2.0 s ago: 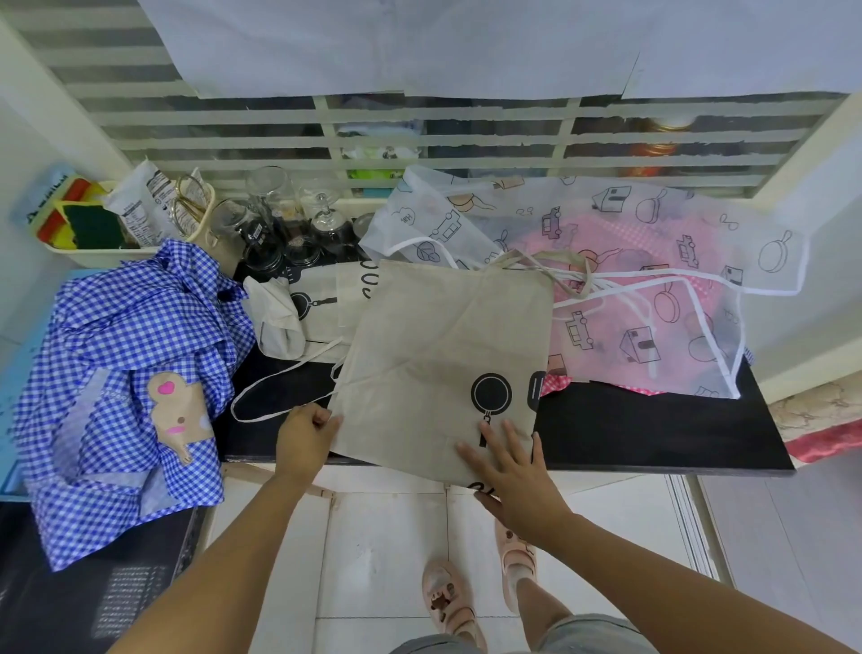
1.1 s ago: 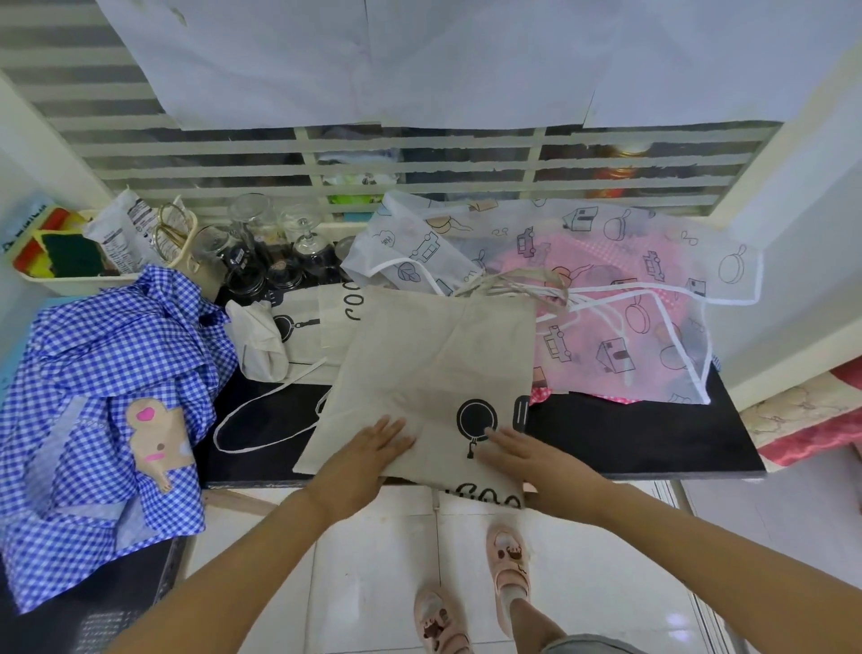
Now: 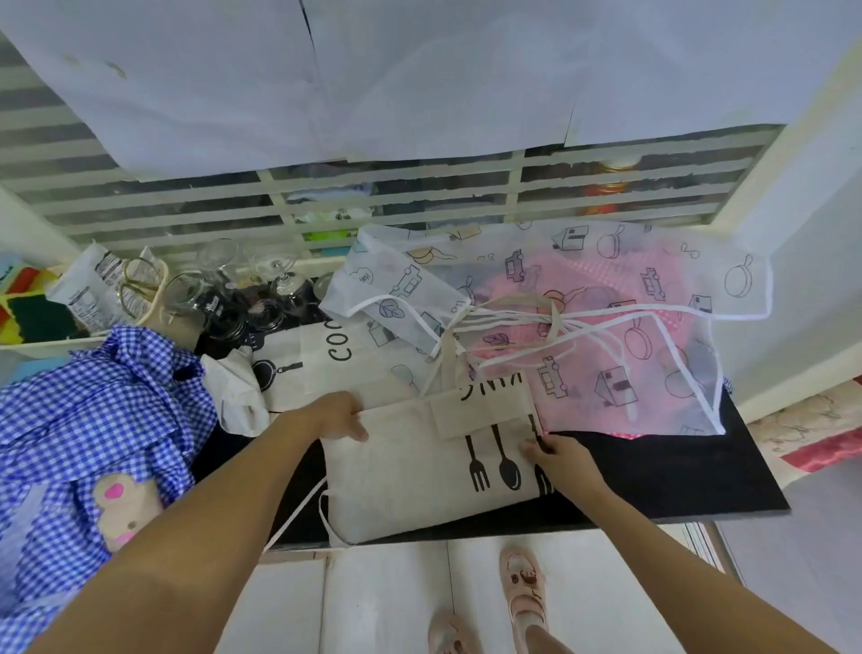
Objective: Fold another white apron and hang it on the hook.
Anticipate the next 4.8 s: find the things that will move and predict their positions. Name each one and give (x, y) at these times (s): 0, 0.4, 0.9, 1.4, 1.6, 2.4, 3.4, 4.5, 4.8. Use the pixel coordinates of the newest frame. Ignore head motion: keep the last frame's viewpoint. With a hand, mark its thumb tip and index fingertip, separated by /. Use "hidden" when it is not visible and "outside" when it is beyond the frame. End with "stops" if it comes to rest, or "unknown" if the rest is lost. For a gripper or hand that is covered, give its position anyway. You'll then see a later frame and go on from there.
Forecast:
white apron with black cutlery print: (434, 463) (440, 461) (442, 460) (594, 409) (607, 383) (436, 184) (597, 404) (622, 415) (649, 424)
left hand: (364, 439)/(356, 429) (387, 436)/(363, 433) (391, 440)/(378, 396) (540, 383)/(552, 354) (549, 399)/(563, 379) (296, 211)/(289, 171) (470, 401)/(469, 415) (472, 365)/(483, 365) (562, 359)/(565, 366)
right hand: (523, 445)/(521, 455) (535, 437)/(537, 449) (501, 421)/(506, 418) (576, 360)/(573, 346) (608, 353)/(602, 328) (620, 153)/(574, 132) (710, 412)/(693, 408) (565, 467)/(567, 458) (580, 402)/(590, 393)

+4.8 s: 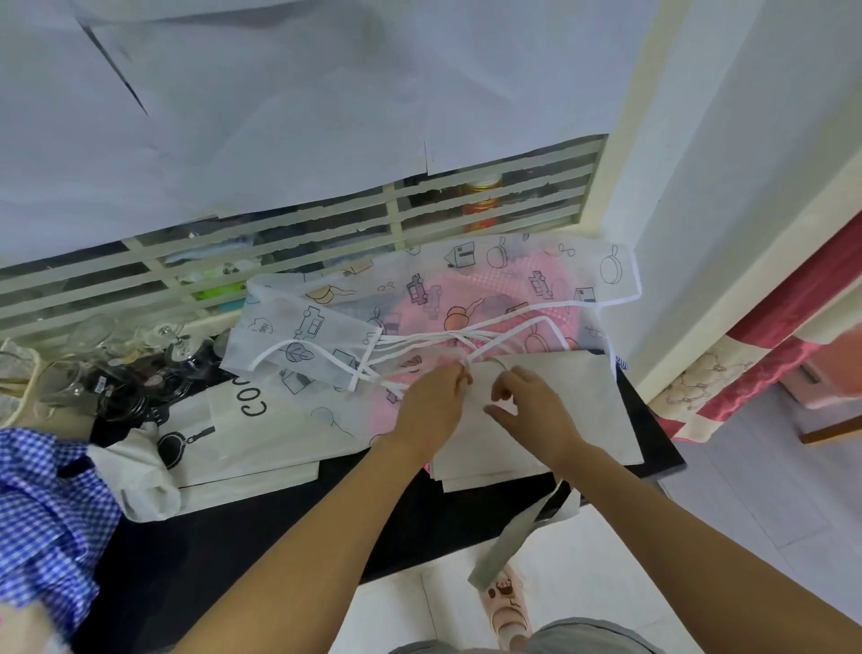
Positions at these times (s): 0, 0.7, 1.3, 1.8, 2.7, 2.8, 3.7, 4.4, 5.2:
white apron with black cutlery print: (545, 415) (547, 418) (519, 423) (520, 421) (526, 417) (525, 418) (497, 404) (473, 412) (468, 430)
left hand: (459, 371)/(465, 377) (480, 415)/(469, 364) (460, 406)/(455, 415) (475, 424)/(463, 393) (523, 451)/(518, 395) (520, 447)/(507, 403) (512, 428)/(509, 401) (446, 398)/(448, 400) (435, 409)/(434, 411)
right hand: (484, 408)/(492, 397) (479, 394)/(481, 400) (508, 396)/(519, 392) (539, 399)/(537, 397) (527, 423)/(542, 419) (535, 424)/(542, 412) (519, 424)/(529, 432) (443, 437)/(445, 433) (471, 390)/(471, 387)

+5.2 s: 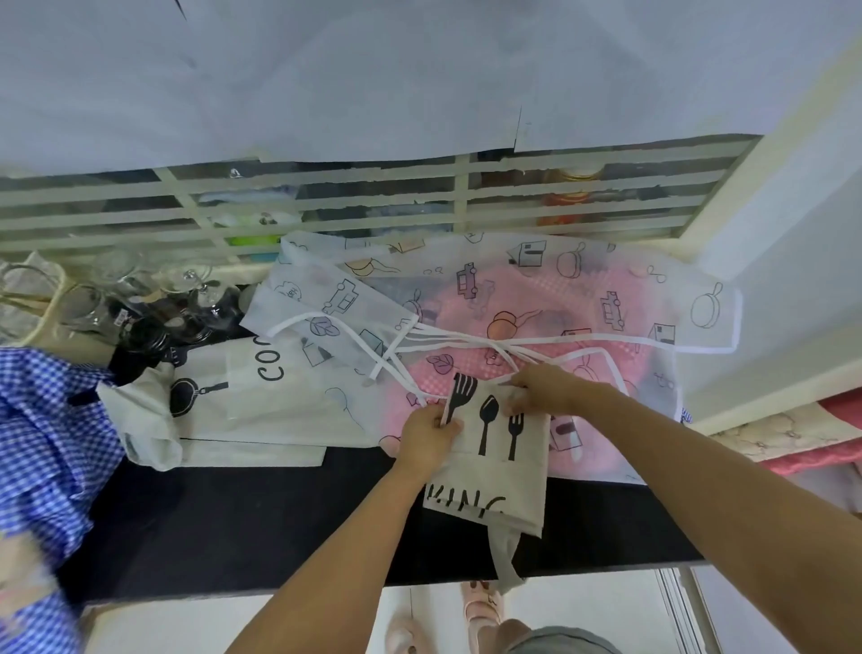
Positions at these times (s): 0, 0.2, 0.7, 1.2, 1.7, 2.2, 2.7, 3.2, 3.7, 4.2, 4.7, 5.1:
white apron with black cutlery print: (492, 456) (495, 457) (493, 454) (536, 465) (507, 392) (547, 257) (490, 446) (493, 451) (491, 444) (480, 438) (483, 443) (495, 459)
left hand: (460, 423)/(459, 425) (476, 459)/(458, 406) (475, 417)/(466, 419) (494, 437)/(503, 432) (466, 359)/(483, 372) (416, 210)/(440, 219) (464, 493)/(474, 463) (437, 523)/(462, 480) (452, 418)/(438, 437) (448, 411)/(434, 431) (451, 414)/(439, 434) (452, 417)/(435, 434)
right hand: (505, 412)/(506, 406) (505, 404)/(515, 378) (511, 414)/(526, 410) (546, 401)/(524, 377) (544, 384)/(520, 375) (601, 215)/(576, 195) (502, 525)/(515, 424) (533, 510)/(508, 467) (531, 429)/(542, 450) (490, 437)/(490, 399) (501, 420)/(501, 414) (495, 430)/(513, 443)

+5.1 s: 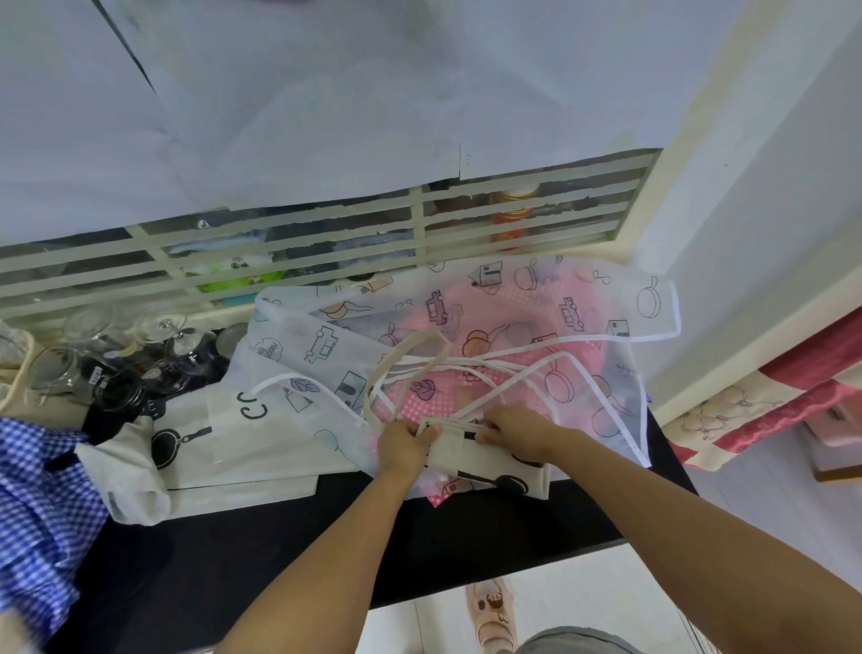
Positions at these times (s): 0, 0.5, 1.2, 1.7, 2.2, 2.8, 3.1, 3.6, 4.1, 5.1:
white apron with black cutlery print: (482, 460) (445, 426) (439, 427) (443, 394) (466, 401) (454, 407) (430, 393) (449, 393) (497, 355) (499, 349)
left hand: (436, 427)/(423, 444) (448, 396)/(469, 399) (450, 432)/(480, 428) (441, 438)/(469, 401) (448, 404)/(488, 392) (433, 388)/(450, 393) (429, 389)/(444, 384) (456, 392)/(481, 369) (475, 347)/(498, 339) (486, 351)/(490, 327)
right hand: (478, 432)/(496, 441) (454, 404)/(463, 398) (438, 491)/(435, 450) (473, 438)/(476, 440) (477, 416)/(489, 425) (475, 393)/(500, 411) (447, 471)/(430, 405) (462, 438)/(451, 412) (492, 397)/(502, 326) (488, 400)/(468, 365)

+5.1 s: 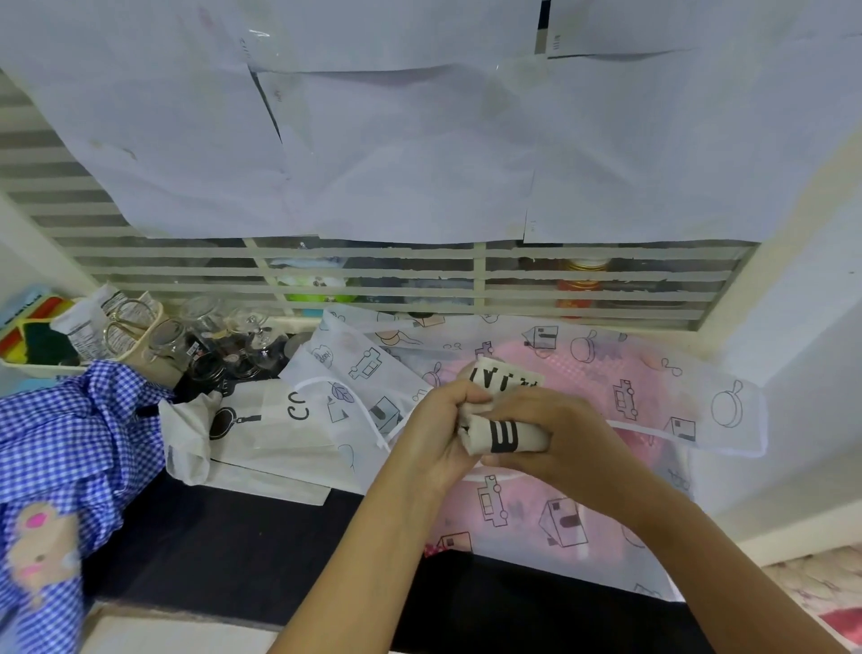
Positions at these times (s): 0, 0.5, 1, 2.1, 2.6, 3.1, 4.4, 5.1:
white apron with black cutlery print: (504, 411) (456, 395) (364, 382) (320, 351) (331, 352) (343, 356) (233, 341) (330, 347)
left hand: (494, 411)/(504, 388) (437, 385)/(468, 373) (370, 356)/(393, 361) (315, 344)/(332, 331) (335, 351)/(347, 327) (348, 358)/(342, 335) (203, 339)/(260, 330) (328, 323)/(348, 318)
right hand: (476, 459)/(465, 419) (443, 390)/(445, 378) (356, 347)/(352, 313) (358, 362)/(361, 374) (367, 357)/(360, 370) (372, 378)/(362, 377) (414, 308)/(434, 333) (349, 314)/(322, 332)

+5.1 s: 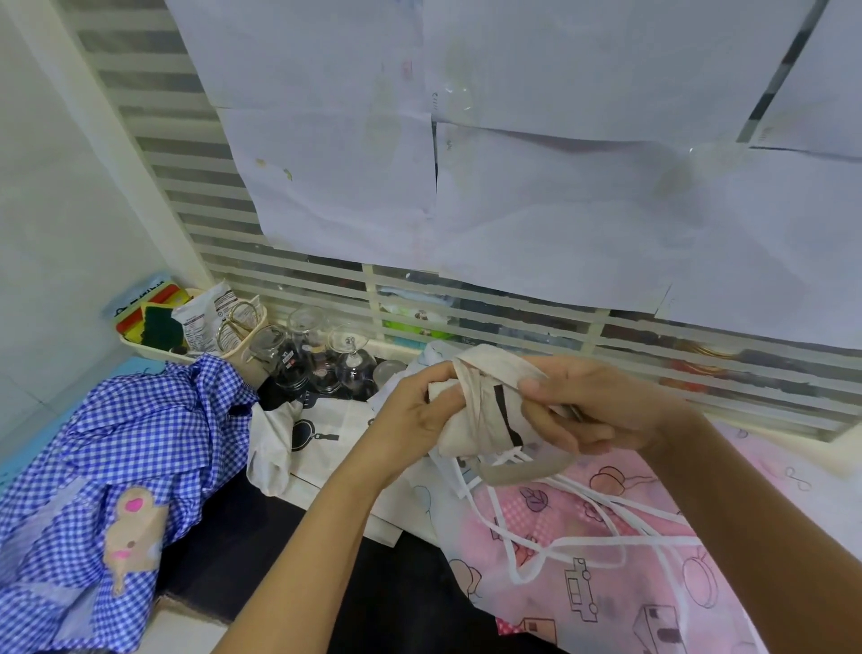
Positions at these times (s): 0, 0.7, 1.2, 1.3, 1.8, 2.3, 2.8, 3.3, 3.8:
white apron with black cutlery print: (482, 409) (501, 273) (525, 382) (536, 373) (575, 174) outside outside outside outside
left hand: (472, 379)/(487, 374) (527, 234)/(534, 256) (588, 307)/(552, 351) (603, 308)/(556, 346) (630, 128)/(570, 124) outside outside outside outside
right hand: (514, 382)/(506, 405) (602, 247)/(618, 280) (615, 236)/(622, 250) (641, 177)/(638, 222) outside unknown

